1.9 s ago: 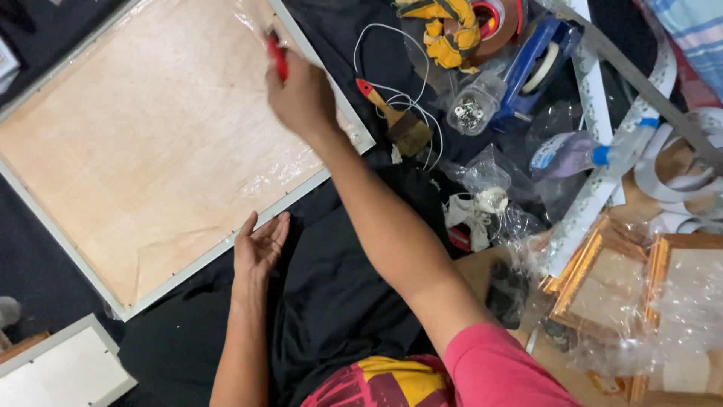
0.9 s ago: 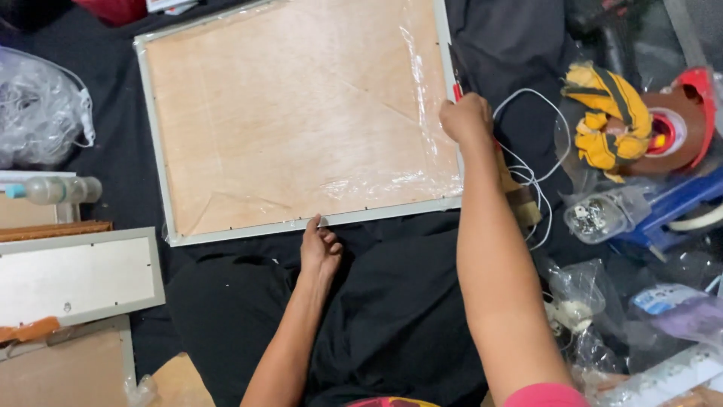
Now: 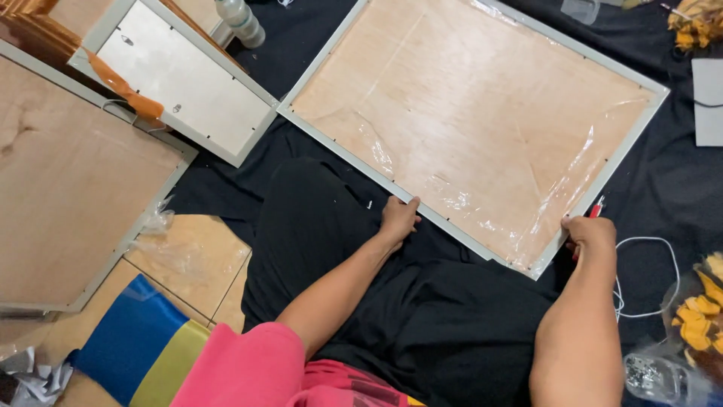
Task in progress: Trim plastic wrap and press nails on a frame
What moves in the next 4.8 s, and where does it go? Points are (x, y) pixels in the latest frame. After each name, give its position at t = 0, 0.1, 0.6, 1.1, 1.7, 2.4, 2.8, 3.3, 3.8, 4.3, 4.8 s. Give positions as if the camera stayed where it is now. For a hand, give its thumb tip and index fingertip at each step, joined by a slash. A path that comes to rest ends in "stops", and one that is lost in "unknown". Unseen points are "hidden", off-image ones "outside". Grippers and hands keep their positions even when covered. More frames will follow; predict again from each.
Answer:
red utility knife: (595, 211) (589, 210) (642, 198) (690, 154) (683, 151) (679, 153) (697, 150) (697, 149) (695, 154) (685, 155) (687, 154)
left hand: (417, 200)/(409, 206) (421, 199)/(408, 209) (522, 209)/(500, 176) (629, 145)/(617, 114) (658, 99)/(647, 107) (658, 99)/(649, 108) (658, 100)/(649, 110) (661, 102)/(651, 112) (661, 102)/(649, 114) (665, 102)/(652, 113) (669, 103)/(655, 115)
right hand: (563, 222)/(576, 233) (560, 223)/(569, 237) (638, 199)/(631, 200) (685, 165)/(697, 168) (696, 163)/(699, 163) (692, 167)/(697, 166) (717, 158)/(713, 163) (721, 159)/(715, 163) (716, 165)/(713, 170) (707, 163)/(704, 168) (709, 163)/(704, 164)

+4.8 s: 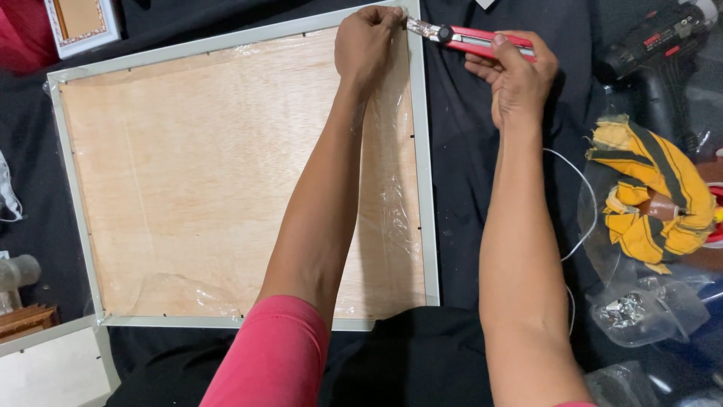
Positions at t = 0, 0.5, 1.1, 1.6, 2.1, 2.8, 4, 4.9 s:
red utility knife: (470, 41) (465, 53) (469, 57) (473, 85) (467, 111) (473, 128) (478, 149) (474, 188)
clear plastic wrap strip: (399, 246) (399, 246) (399, 246) (399, 246) (409, 233) (402, 226) (400, 238) (403, 253)
left hand: (400, 7)/(404, 27) (398, 48)/(380, 72) (408, 40)/(410, 50) (409, 40)/(408, 51) (400, 108)/(398, 112) (409, 89)/(412, 92) (416, 159)/(390, 153) (421, 170)/(393, 156)
right hand: (497, 35)/(497, 36) (485, 51)/(493, 27) (493, 55)/(489, 42) (498, 78)/(490, 67) (484, 129)/(492, 96) (500, 144)/(489, 116) (490, 149)/(494, 133) (481, 188)/(479, 172)

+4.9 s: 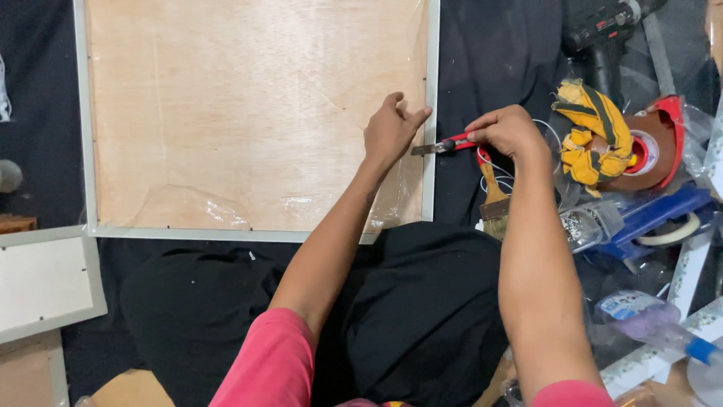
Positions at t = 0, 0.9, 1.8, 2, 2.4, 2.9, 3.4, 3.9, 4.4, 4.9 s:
red utility knife: (461, 141) (524, 149) (475, 167) (472, 166) (460, 172) (464, 193) (462, 207) (473, 200) (472, 215) (468, 231)
clear plastic wrap strip: (401, 187) (380, 213) (409, 213) (412, 214) (409, 215) (414, 221) (405, 218) (410, 223) (410, 215) (409, 215)
left hand: (427, 111)/(401, 104) (394, 322)/(371, 303) (425, 161)/(414, 161) (427, 156)/(421, 154) (424, 154)/(424, 154) (438, 157)/(416, 146) (424, 189)/(417, 189) (434, 205)/(416, 205) (423, 208)/(422, 205) (422, 199)/(421, 195)
right hand: (467, 140)/(466, 129) (538, 151)/(550, 149) (484, 172)/(484, 167) (481, 170)/(480, 164) (475, 179)/(468, 171) (476, 192)/(487, 180) (470, 218)/(490, 198) (483, 201)/(496, 189) (481, 220)/(476, 214) (466, 237)/(484, 217)

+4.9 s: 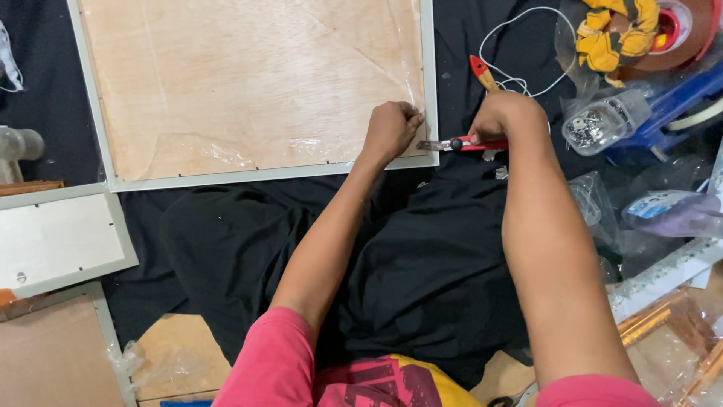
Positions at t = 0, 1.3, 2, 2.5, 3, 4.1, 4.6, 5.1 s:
red utility knife: (468, 144) (474, 111) (459, 64) (335, 56) (426, 45) (457, 23) outside outside
clear plastic wrap strip: (404, 133) (360, 91) (226, 138) (175, 144) (211, 125) (186, 74) (368, 74) outside
left hand: (418, 116)/(416, 114) (370, 84)/(371, 87) (268, 119)/(280, 123) (201, 89)/(201, 62) (239, 130)/(232, 128) (238, 70)/(247, 72) (374, 104)/(379, 104) outside
right hand: (466, 148)/(486, 128) (469, 117)/(476, 115) (447, 78)/(450, 80) (309, 69)/(314, 75) (400, 52)/(403, 61) (429, 37)/(427, 30) outside outside

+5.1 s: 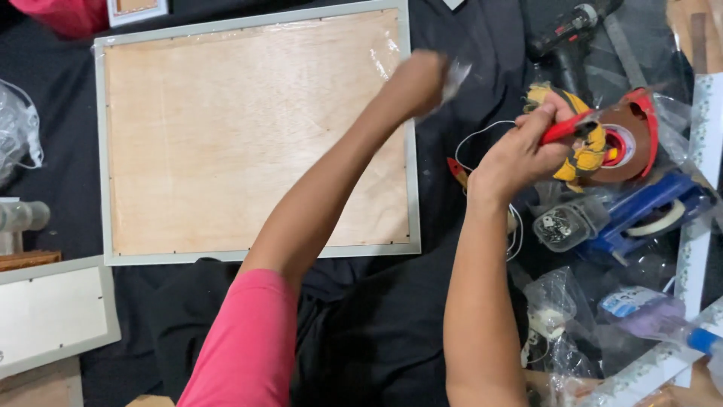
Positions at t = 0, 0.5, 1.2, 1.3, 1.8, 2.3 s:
red utility knife: (561, 130) (581, 163) (480, 122) (461, 123) (513, 113) (449, 110)
clear plastic wrap strip: (450, 79) (592, 92) (557, 114) stops
left hand: (445, 90)/(439, 86) (535, 96)/(508, 83) (465, 33)/(464, 33) (449, 32)/(444, 29) (434, 59)/(426, 74) (272, 216)/(254, 238)
right hand: (545, 106)/(539, 98) (592, 140)/(580, 126) (429, 125)/(441, 120) (410, 131)/(420, 124) (485, 119)/(502, 103) (430, 107)/(427, 96)

